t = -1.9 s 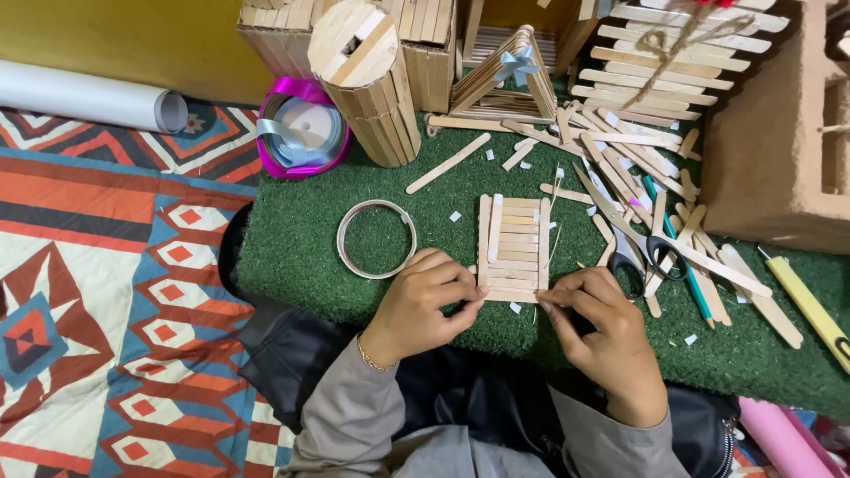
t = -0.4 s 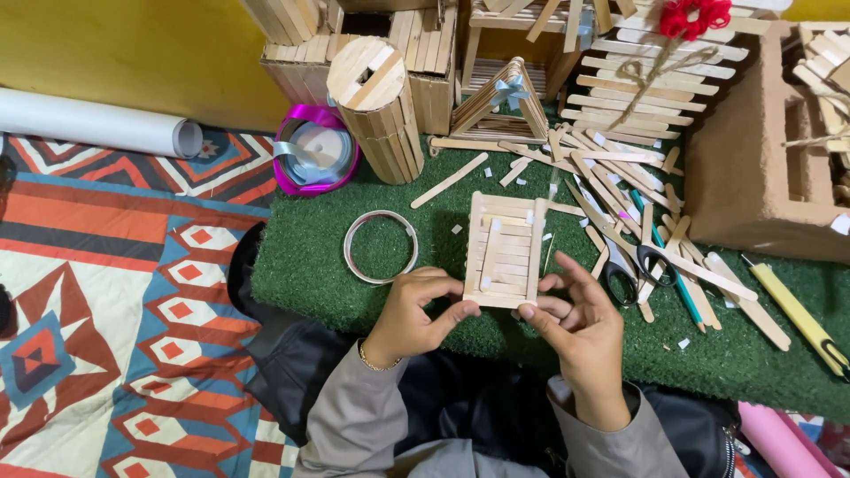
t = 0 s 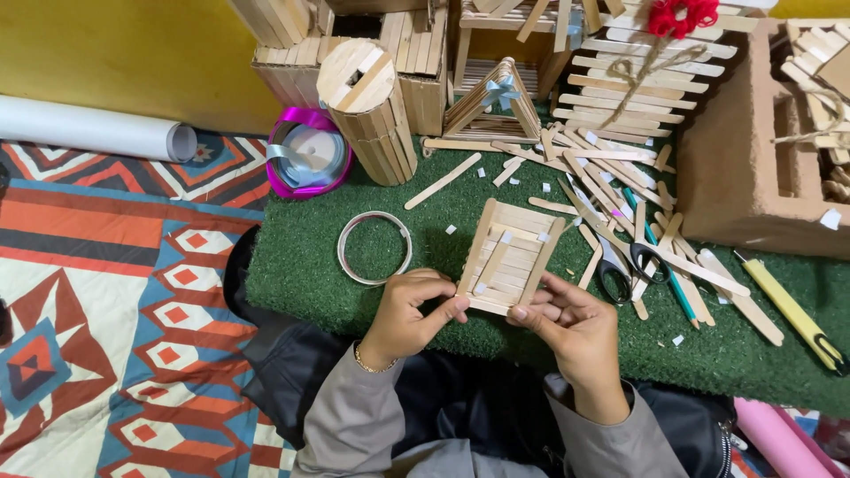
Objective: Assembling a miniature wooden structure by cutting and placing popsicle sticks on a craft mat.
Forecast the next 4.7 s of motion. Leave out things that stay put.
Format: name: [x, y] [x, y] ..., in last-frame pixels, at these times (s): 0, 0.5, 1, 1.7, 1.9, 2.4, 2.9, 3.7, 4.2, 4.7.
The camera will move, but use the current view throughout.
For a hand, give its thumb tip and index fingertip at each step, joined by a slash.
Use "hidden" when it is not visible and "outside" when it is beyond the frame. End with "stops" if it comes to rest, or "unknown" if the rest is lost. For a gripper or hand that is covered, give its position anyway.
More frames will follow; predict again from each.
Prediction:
popsicle stick panel: [510, 259] [512, 292] [504, 256] [506, 263] [493, 250] [494, 246] [505, 248] [506, 241] stops
short popsicle stick with tape tabs: [493, 263] [502, 298] [495, 272] [496, 316] [495, 347] [495, 347] [516, 273] [550, 157] [545, 157] [536, 166]
left hand: [466, 300]/[461, 316] [464, 308]/[449, 321] [458, 302]/[452, 297] [469, 311]/[446, 295] [456, 289]/[446, 267] [466, 291]/[463, 271] [468, 298]/[469, 282] [542, 162]/[534, 157] [510, 149]/[515, 150] [510, 148]/[512, 156]
right hand: [522, 313]/[540, 269] [586, 278]/[574, 289] [629, 284]/[672, 238] [534, 281]/[536, 271] [540, 283]/[523, 278] [496, 419]/[466, 393] [419, 418]/[418, 404] [563, 181]/[549, 157] [581, 162]/[569, 141] [559, 178]/[556, 163]

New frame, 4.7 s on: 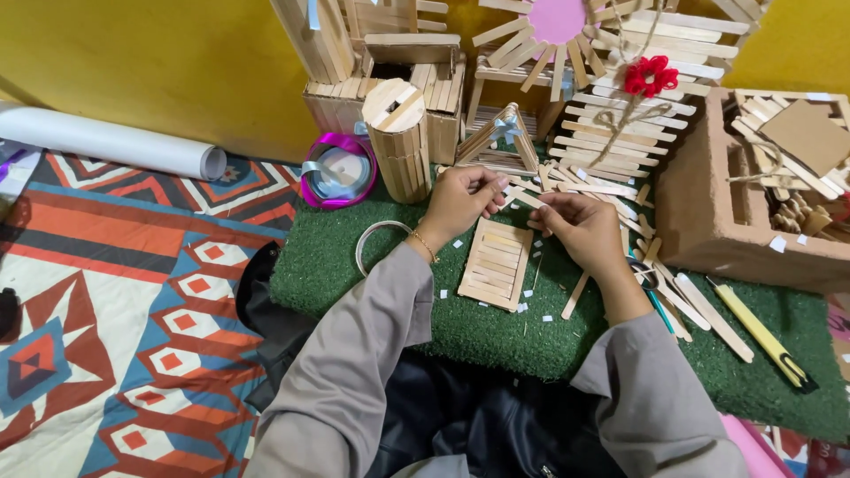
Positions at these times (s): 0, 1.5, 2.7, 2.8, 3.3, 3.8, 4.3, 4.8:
left hand: [503, 181]/[505, 188] [502, 183]/[502, 192] [507, 189]/[504, 200] [506, 187]/[503, 198] [502, 180]/[501, 191] [497, 172]/[497, 185] [490, 167]/[496, 178] [503, 188]/[508, 193]
right hand: [545, 210]/[542, 197] [537, 220]/[534, 211] [540, 211]/[545, 207] [542, 209]/[548, 206] [560, 204]/[561, 204] [564, 205]/[561, 206] [548, 221]/[546, 212] [540, 212]/[542, 197]

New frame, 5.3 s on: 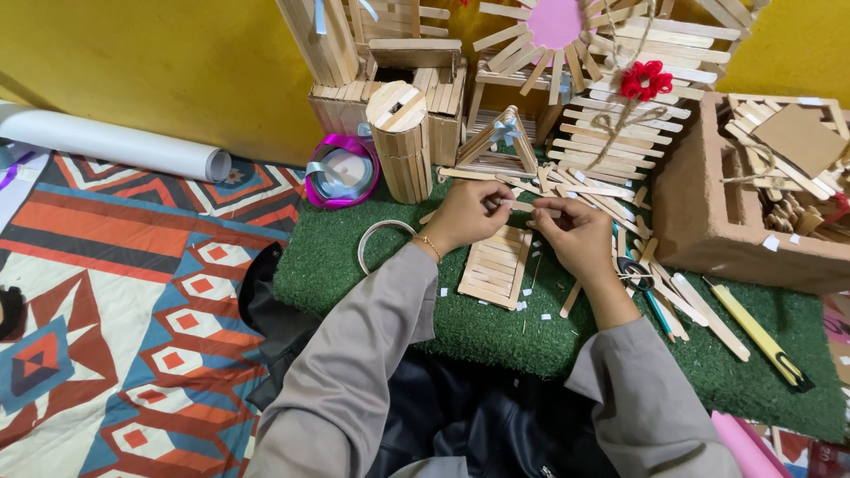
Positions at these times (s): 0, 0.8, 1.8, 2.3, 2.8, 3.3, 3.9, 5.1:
left hand: [508, 208]/[512, 199] [507, 215]/[512, 206] [508, 217]/[514, 210] [508, 218]/[515, 210] [504, 210]/[511, 205] [508, 202]/[512, 200] [507, 200]/[508, 196] [485, 189]/[479, 182]

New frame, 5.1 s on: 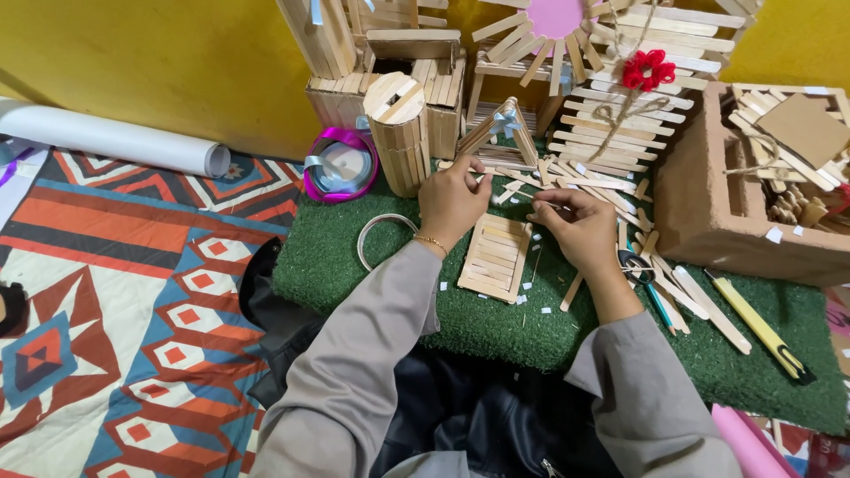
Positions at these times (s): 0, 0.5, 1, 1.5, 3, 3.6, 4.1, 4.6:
short popsicle stick with tape tabs: [521, 194] [507, 216] [502, 218] [505, 221] [511, 210] [506, 218] stops
left hand: [485, 183]/[478, 175] [494, 199]/[495, 199] [486, 205]/[490, 200] [487, 217]/[491, 213] [493, 208]/[494, 194] [485, 211]/[487, 207] stops
right hand: [536, 206]/[540, 192] [520, 227]/[521, 216] [519, 228]/[518, 218] [524, 219]/[524, 211] [537, 220]/[538, 210] [533, 232]/[533, 219] stops

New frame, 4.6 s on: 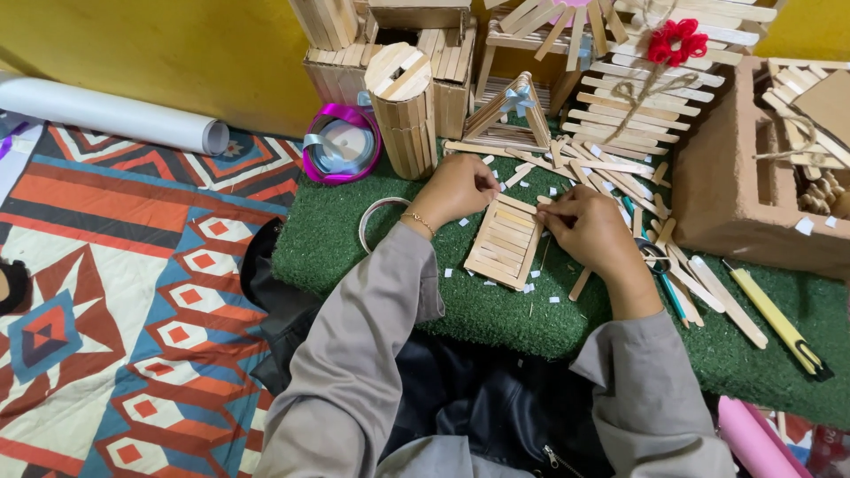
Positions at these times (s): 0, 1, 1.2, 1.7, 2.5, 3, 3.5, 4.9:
popsicle stick panel: [505, 243] [530, 209] [535, 203] [533, 207] [534, 205] [536, 207] [533, 204] [514, 257]
short popsicle stick with tape tabs: [518, 204] [543, 170] [547, 169] [543, 175] [546, 173] [547, 178] [543, 171] [508, 217]
long pale popsicle stick: [696, 285] [696, 285] [696, 285] [696, 285] [696, 285] [696, 285] [696, 285] [703, 269]
left hand: [491, 197]/[494, 193] [516, 169]/[519, 150] [516, 165]/[520, 153] [512, 170]/[513, 162] [518, 171]/[521, 164] [519, 174]/[520, 168] [518, 170]/[520, 164] [510, 216]/[508, 213]
right hand: [546, 220]/[544, 207] [580, 176]/[579, 171] [585, 174]/[583, 168] [576, 182]/[579, 175] [575, 178]/[581, 164] [574, 179]/[574, 175] [570, 179]/[574, 173] [728, 298]/[735, 283]

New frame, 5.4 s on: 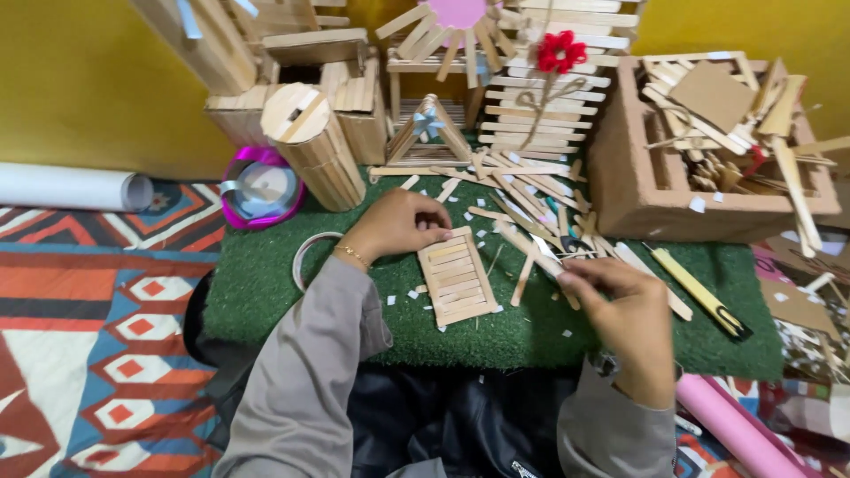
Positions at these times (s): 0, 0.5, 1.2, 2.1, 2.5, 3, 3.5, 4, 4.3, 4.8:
long pale popsicle stick: [530, 250] [471, 264] [468, 263] [470, 261] [631, 262] [623, 257] [623, 257] hidden hidden hidden
long tan popsicle stick: hidden hidden hidden hidden [611, 258] [611, 258] [609, 259] [625, 260] [596, 256] [470, 254]
right hand: [558, 282]/[567, 261] [491, 289]/[489, 279] [478, 296]/[485, 282] [484, 300]/[485, 279] [659, 277]/[668, 266] [614, 295]/[613, 281] [612, 301]/[614, 291] [666, 289]/[665, 283] [628, 284]/[628, 271] [497, 284]/[496, 278]

